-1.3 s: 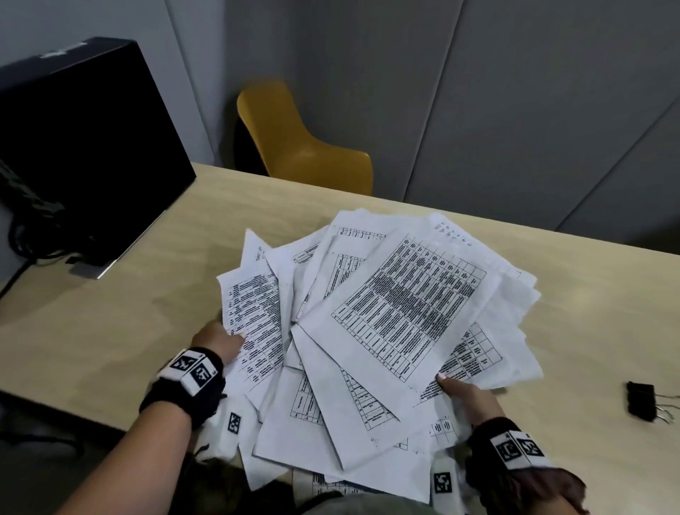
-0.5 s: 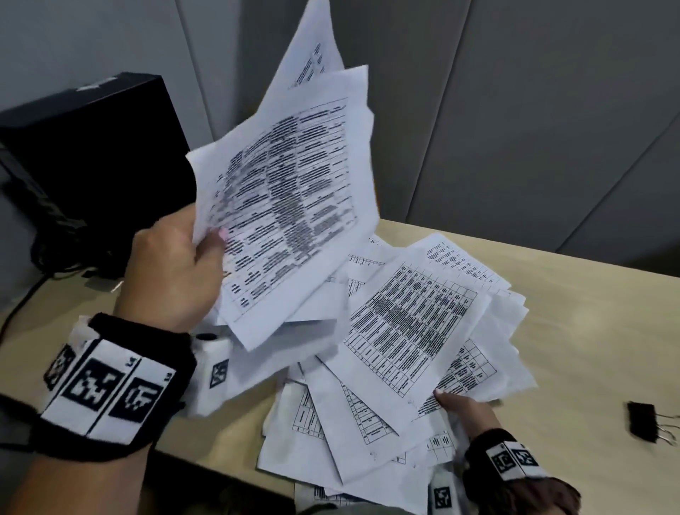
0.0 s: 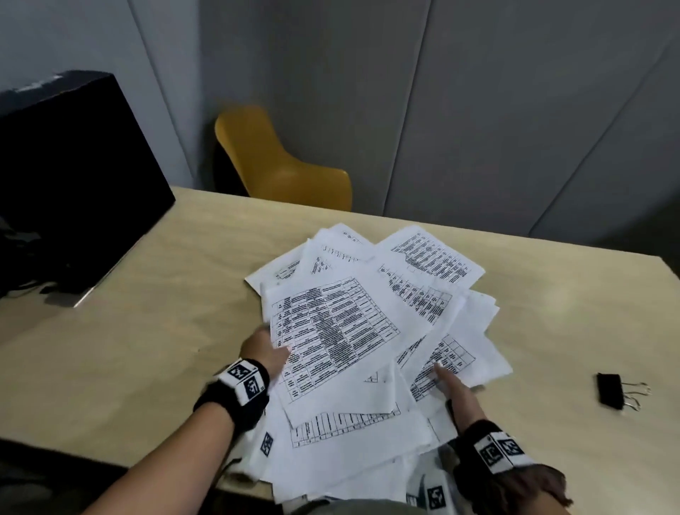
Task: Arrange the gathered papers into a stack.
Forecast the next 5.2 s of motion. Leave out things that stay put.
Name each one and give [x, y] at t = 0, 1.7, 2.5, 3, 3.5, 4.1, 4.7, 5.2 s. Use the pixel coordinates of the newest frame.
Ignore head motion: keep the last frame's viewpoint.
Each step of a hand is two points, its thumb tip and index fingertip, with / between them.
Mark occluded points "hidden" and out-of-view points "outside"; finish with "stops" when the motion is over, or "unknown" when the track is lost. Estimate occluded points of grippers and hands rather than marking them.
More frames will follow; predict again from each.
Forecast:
stack of printed white papers: [367, 350] [394, 351] [370, 353] [387, 351] [367, 356] [375, 363] [400, 351] [402, 351]
left hand: [290, 347]/[280, 336] [286, 373]/[282, 365] [213, 329]/[218, 322] [187, 210]/[197, 218] [292, 333]/[294, 324] [322, 348]/[319, 331] [283, 375]/[283, 347] [301, 379]/[306, 347]
right hand: [429, 359]/[424, 372] [447, 395]/[445, 400] [446, 396]/[451, 390] [446, 394]/[463, 395] [457, 381]/[476, 394] [429, 395]/[452, 391] [451, 392]/[453, 395] [448, 387]/[449, 392]

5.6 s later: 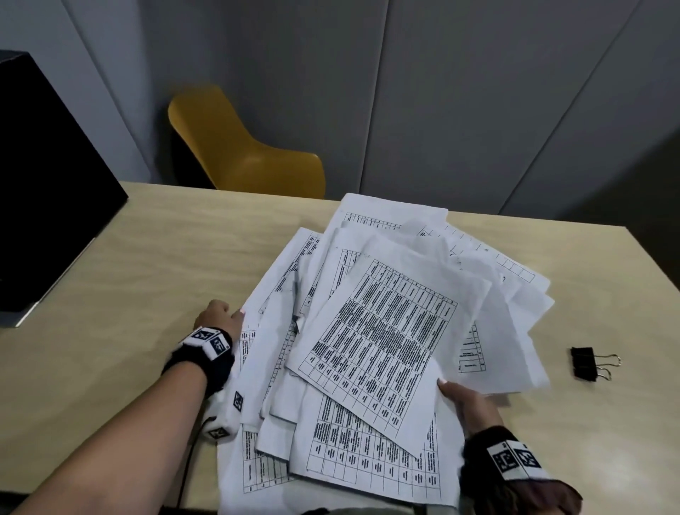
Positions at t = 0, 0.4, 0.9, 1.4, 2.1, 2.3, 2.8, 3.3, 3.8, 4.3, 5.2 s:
stack of printed white papers: [377, 345] [379, 342] [377, 343] [379, 340] [378, 344] [378, 342] [368, 340] [374, 346] [367, 351] [371, 356] [370, 359]
left hand: [242, 310]/[231, 312] [260, 318]/[237, 315] [270, 324]/[241, 309] [258, 379]/[251, 354] [274, 340]/[256, 311] [279, 362]/[271, 346] [167, 286]/[160, 282] [150, 303]/[147, 300] [118, 366]/[126, 361] [43, 324]/[56, 337] [288, 347]/[284, 335]
right hand: [434, 382]/[431, 379] [433, 384]/[424, 384] [439, 383]/[430, 387] [439, 385]/[424, 387] [436, 384]/[424, 386] [432, 381]/[423, 386] [430, 387]/[426, 387] [423, 384]/[421, 384] [422, 387]/[423, 381] [415, 387]/[426, 389] [454, 361]/[436, 370]

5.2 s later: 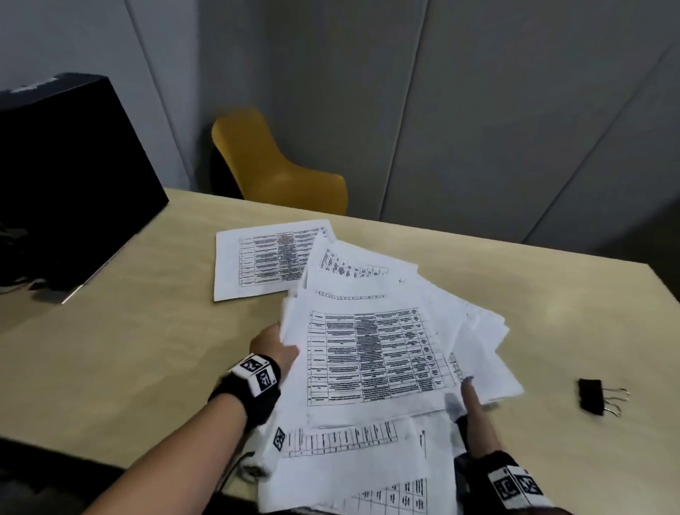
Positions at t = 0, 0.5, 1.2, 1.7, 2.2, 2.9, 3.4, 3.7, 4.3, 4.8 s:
stack of printed white papers: [372, 366] [390, 357] [393, 358] [346, 357] [345, 364] [333, 373] [330, 370] [352, 300] [372, 238] [378, 257]
left hand: [295, 347]/[293, 336] [265, 312]/[246, 288] [250, 345]/[219, 307] [252, 315]/[276, 340] [298, 372]/[288, 358] [267, 389]/[269, 372] [277, 378]/[269, 360] [277, 339]/[272, 313] [297, 304]/[300, 290] [305, 316]/[298, 291]
right hand: [453, 375]/[437, 385] [423, 403]/[430, 420] [424, 402]/[426, 415] [394, 391]/[395, 396] [399, 400]/[412, 375] [381, 397]/[393, 375] [378, 401]/[383, 382] [399, 360]/[420, 377] [449, 326]/[443, 328] [444, 325]/[455, 347]

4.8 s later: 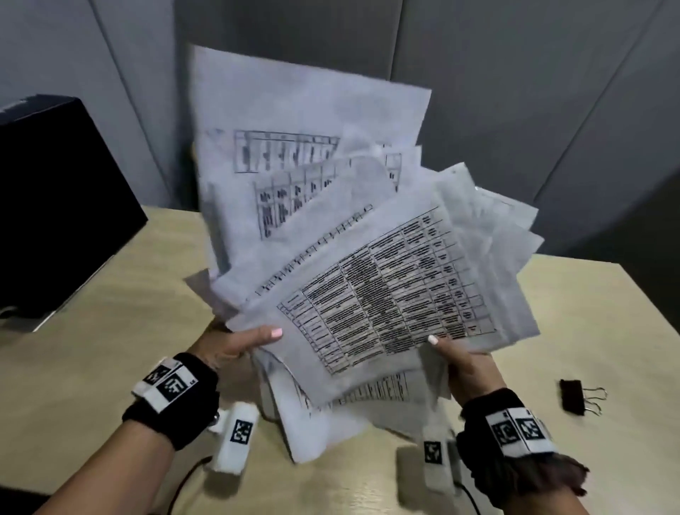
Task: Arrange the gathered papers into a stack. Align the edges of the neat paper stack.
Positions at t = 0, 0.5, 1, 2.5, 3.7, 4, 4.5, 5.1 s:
stack of printed white papers: [356, 271] [356, 271] [368, 280] [330, 358] [335, 380] [330, 383] [323, 387] [333, 385]
left hand: [284, 334]/[278, 308] [283, 335]/[281, 305] [257, 328]/[273, 286] [270, 326]/[270, 314] [279, 377]/[279, 351] [279, 374]/[276, 355] [278, 375]/[278, 360] [278, 379]/[281, 362]
right hand: [424, 335]/[436, 357] [439, 343]/[441, 352] [433, 316]/[440, 337] [392, 360]/[404, 344] [423, 393]/[423, 401] [402, 419]/[409, 419] [397, 449]/[391, 454] [434, 351]/[435, 364]

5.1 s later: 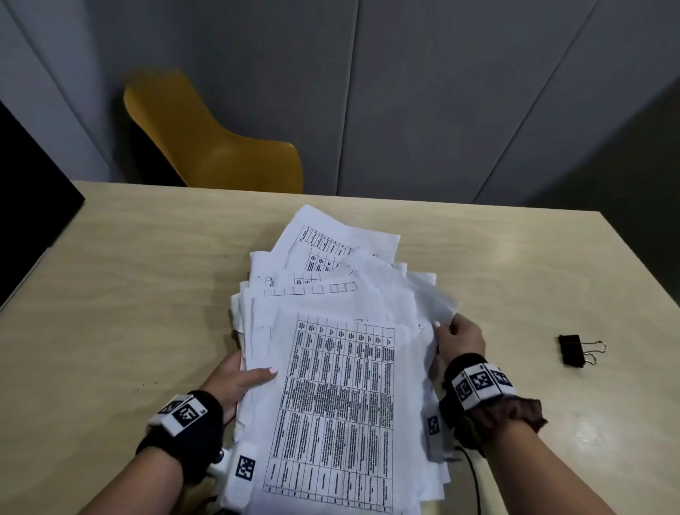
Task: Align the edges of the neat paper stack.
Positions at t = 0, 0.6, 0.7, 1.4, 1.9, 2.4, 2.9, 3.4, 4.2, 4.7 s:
stack of printed white papers: [340, 372] [340, 376] [340, 376] [331, 356] [337, 369] [341, 372] [339, 380] [348, 378] [358, 273] [363, 279]
left hand: [282, 376]/[280, 354] [286, 374]/[277, 345] [289, 373]/[277, 345] [278, 371]/[274, 344] [276, 339]/[264, 332] [241, 363]/[241, 363] [244, 377]/[248, 373] [249, 351]/[257, 348] [286, 312]/[273, 267] [288, 323]/[274, 278]
right hand: [440, 323]/[443, 336] [427, 317]/[428, 310] [432, 314]/[435, 309] [392, 320]/[425, 306] [392, 383]/[399, 375] [400, 387]/[398, 370] [396, 387]/[399, 375] [401, 390]/[405, 371] [426, 313]/[437, 286] [450, 323]/[440, 276]

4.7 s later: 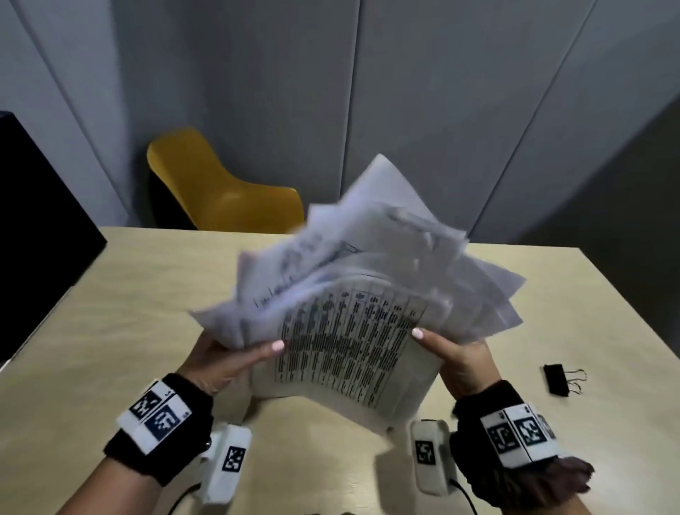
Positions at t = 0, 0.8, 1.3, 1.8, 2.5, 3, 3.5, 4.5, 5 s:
stack of printed white papers: [351, 308] [338, 324] [348, 323] [334, 343] [353, 349] [357, 350] [370, 362] [334, 317] [349, 313]
left hand: [286, 347]/[275, 309] [264, 364]/[262, 321] [276, 373]/[277, 314] [280, 336]/[275, 317] [284, 379]/[290, 312] [283, 362]/[306, 315] [312, 325]/[294, 303] [275, 313]/[265, 308] [292, 330]/[275, 300]
right hand: [421, 344]/[417, 306] [426, 362]/[410, 319] [506, 297]/[434, 296] [413, 350]/[384, 311] [416, 327]/[423, 329] [429, 326]/[434, 304] [422, 334]/[412, 328] [422, 366]/[413, 315] [429, 338]/[422, 296]

